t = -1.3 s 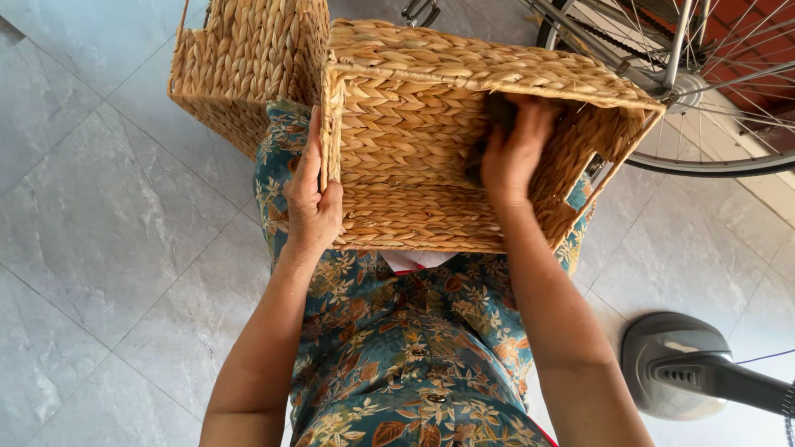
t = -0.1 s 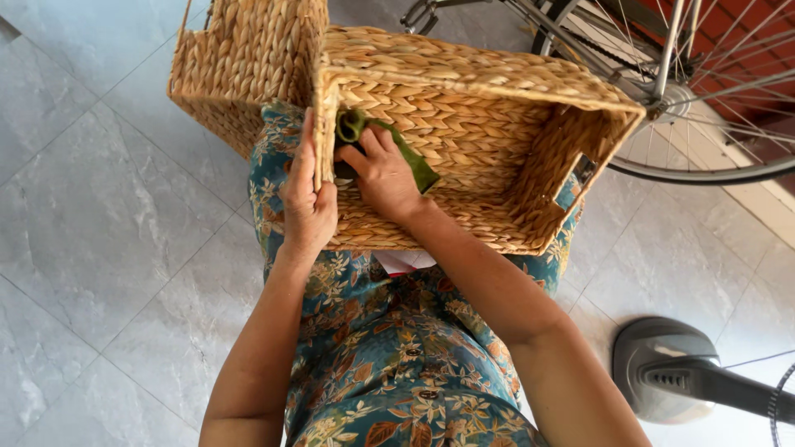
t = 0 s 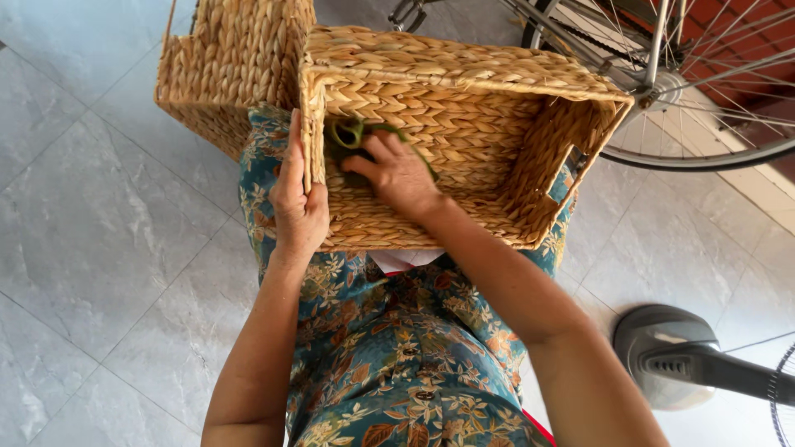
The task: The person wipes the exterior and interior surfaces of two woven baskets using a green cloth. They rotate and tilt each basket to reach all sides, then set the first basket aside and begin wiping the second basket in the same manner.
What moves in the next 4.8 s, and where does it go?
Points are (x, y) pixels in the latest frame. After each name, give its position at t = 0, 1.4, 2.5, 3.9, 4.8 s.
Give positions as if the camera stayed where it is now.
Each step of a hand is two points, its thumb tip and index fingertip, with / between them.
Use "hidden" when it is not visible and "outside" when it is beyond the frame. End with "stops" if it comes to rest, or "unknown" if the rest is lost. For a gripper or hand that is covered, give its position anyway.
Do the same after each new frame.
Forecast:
woven rectangular basket: (447, 142) (460, 145) (471, 151) stops
green cloth: (363, 144) (466, 161) (392, 117) (496, 157) (483, 163)
left hand: (310, 178)/(294, 121) (329, 177)/(310, 121) (331, 176)/(317, 122) (335, 175)/(322, 125) (336, 180)/(322, 128)
right hand: (377, 174)/(347, 165) (471, 173)/(468, 149) (398, 135)/(361, 108) (498, 170)/(502, 140) (483, 186)/(475, 162)

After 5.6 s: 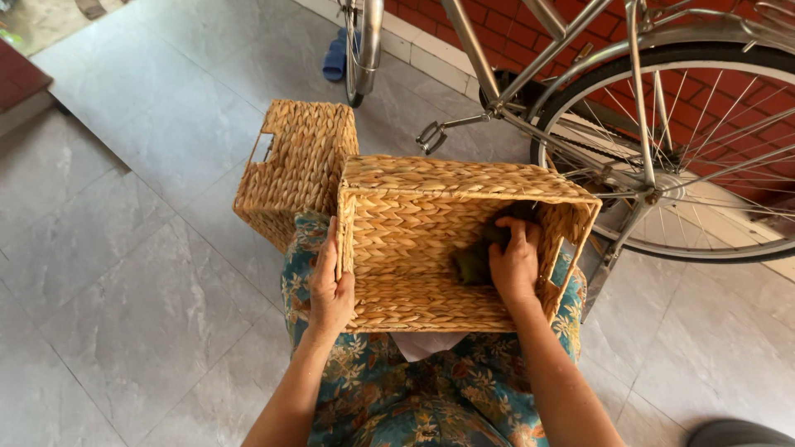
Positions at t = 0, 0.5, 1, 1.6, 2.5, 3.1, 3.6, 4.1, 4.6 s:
woven rectangular basket: (457, 243) (461, 254) (469, 256) (468, 248) (454, 232) (440, 230) (473, 247) (488, 252) (502, 227)
green cloth: (484, 251) (409, 245) (452, 248) (503, 257) (434, 296) (415, 299) (451, 337) (418, 359) (427, 320)
left hand: (340, 272)/(332, 224) (345, 274)/(336, 230) (355, 277)/(349, 233) (365, 277)/(350, 238) (414, 217)/(448, 188) (363, 273)/(327, 240) (397, 224)/(385, 195) (417, 243)/(402, 211) (405, 281)/(381, 238)
right hand: (491, 245)/(499, 222) (406, 251)/(396, 223) (427, 246)/(416, 226) (511, 256)/(508, 227) (428, 325)/(425, 296) (413, 318)/(407, 295) (449, 315)/(449, 300) (396, 319)/(399, 304) (423, 302)/(426, 293)

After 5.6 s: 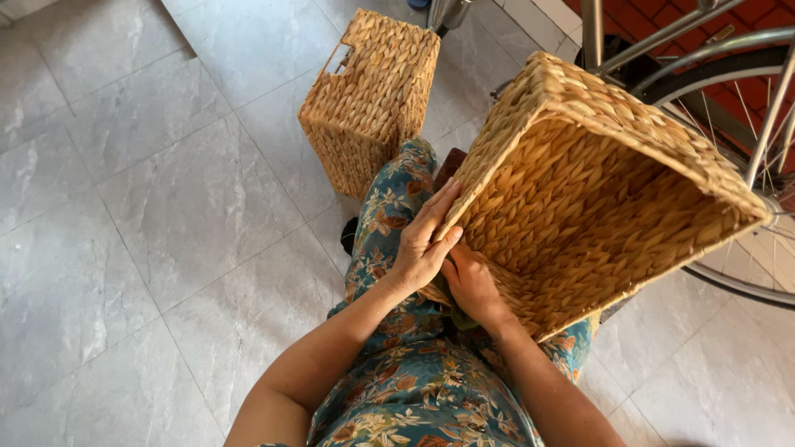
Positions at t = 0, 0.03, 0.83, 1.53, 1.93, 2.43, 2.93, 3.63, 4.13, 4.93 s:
woven rectangular basket: (578, 199) (578, 193) (561, 197) (568, 204) (554, 199) (553, 216) (564, 220) (549, 211) (576, 210) (552, 206)
green cloth: (457, 308) (455, 301) (483, 263) (479, 262) (471, 263) (486, 303) (501, 309) (484, 299) (457, 255) (532, 272)
left hand: (460, 228)/(455, 186) (460, 227)/(455, 186) (463, 222)/(457, 181) (468, 224)/(463, 184) (467, 220)/(462, 181) (471, 222)/(465, 185) (462, 249)/(453, 204) (441, 242)/(441, 212) (448, 253)/(449, 224) (478, 183)/(506, 168)
right hand: (447, 261)/(451, 252) (450, 265)/(456, 254) (490, 254)/(488, 240) (467, 279)/(471, 269) (471, 287)/(482, 266) (437, 261)/(441, 245) (504, 295)/(508, 278) (484, 277)/(490, 266) (445, 264)/(445, 249) (548, 234)/(541, 216)

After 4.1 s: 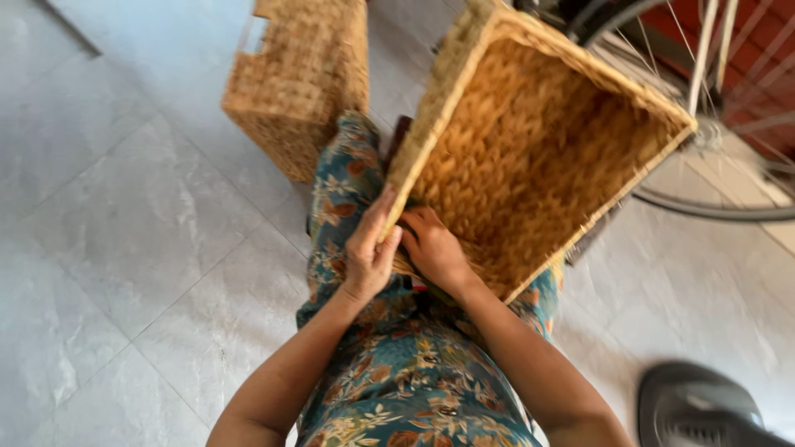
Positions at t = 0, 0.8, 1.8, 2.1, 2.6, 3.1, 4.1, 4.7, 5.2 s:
woven rectangular basket: (522, 149) (489, 152) (493, 189) (493, 189) (480, 173) (485, 179) (475, 194) (481, 185) (482, 170)
green cloth: (412, 219) (488, 222) (384, 229) (384, 230) (508, 232) (400, 280) (444, 245) (393, 275) (496, 239)
left hand: (399, 220)/(393, 189) (407, 141)/(432, 118) (383, 169)/(393, 163) (401, 167)/(414, 163) (399, 164)/(412, 161) (391, 155)/(406, 142) (366, 163)/(359, 128) (360, 199)/(347, 145) (359, 197)/(352, 148)
right hand: (402, 230)/(400, 214) (497, 180)/(488, 162) (375, 251)/(378, 219) (371, 248)/(373, 220) (502, 225)/(502, 209) (371, 236)/(373, 221) (448, 239)/(450, 220) (374, 229)/(383, 224) (493, 218)/(502, 204)

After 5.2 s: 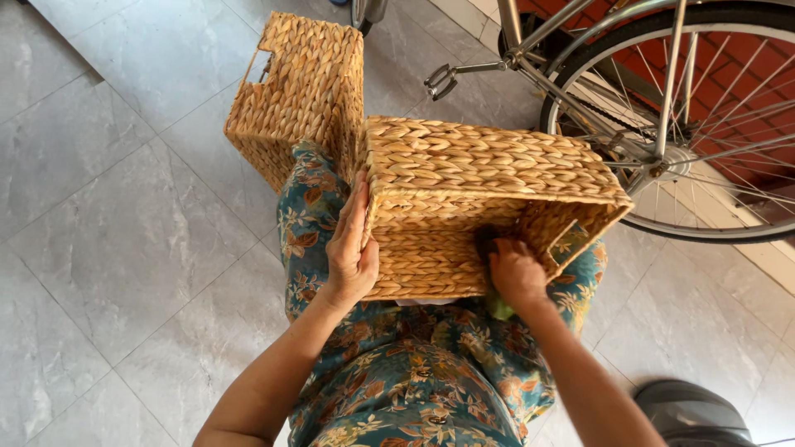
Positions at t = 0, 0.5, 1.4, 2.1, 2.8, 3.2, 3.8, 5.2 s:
green cloth: (493, 273) (416, 263) (428, 266) (388, 287) (493, 274) (545, 184) (546, 223) (530, 206)
left hand: (364, 230)/(361, 186) (360, 227)/(352, 176) (360, 226)/(356, 176) (360, 223)/(357, 175) (362, 218)/(359, 164) (366, 217)/(362, 163) (362, 215)/(363, 162) (367, 213)/(376, 171)
right hand: (490, 252)/(498, 239) (417, 253)/(419, 239) (433, 255)/(436, 241) (377, 259)/(379, 242) (494, 249)/(491, 230) (529, 225)/(536, 210) (553, 222)/(556, 188) (534, 208)/(533, 176)

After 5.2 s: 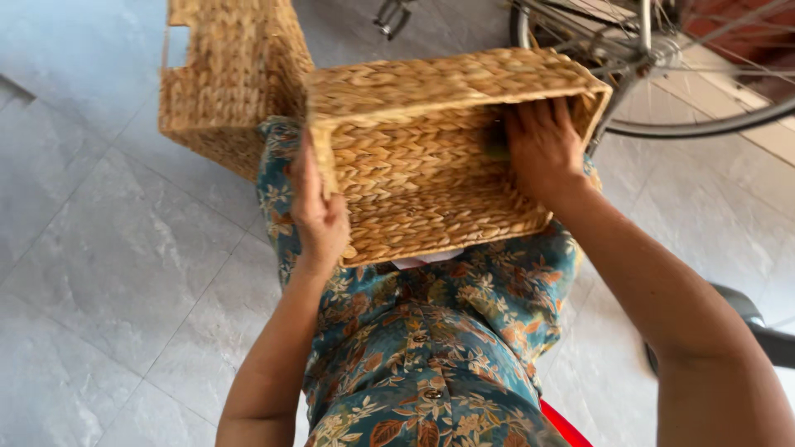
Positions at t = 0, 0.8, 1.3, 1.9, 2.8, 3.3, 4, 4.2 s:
green cloth: (502, 137) (367, 227) (486, 205) (379, 242) (415, 210) (408, 216) (477, 196) (429, 215)
left hand: (325, 187)/(312, 141) (330, 197)/(310, 146) stops
right hand: (506, 137)/(499, 103) (359, 209)/(359, 196) (499, 198)/(492, 181) (389, 257)/(382, 227) (426, 208)/(426, 191) (404, 218)/(401, 207) (480, 201)/(478, 181) (426, 215)/(419, 202)

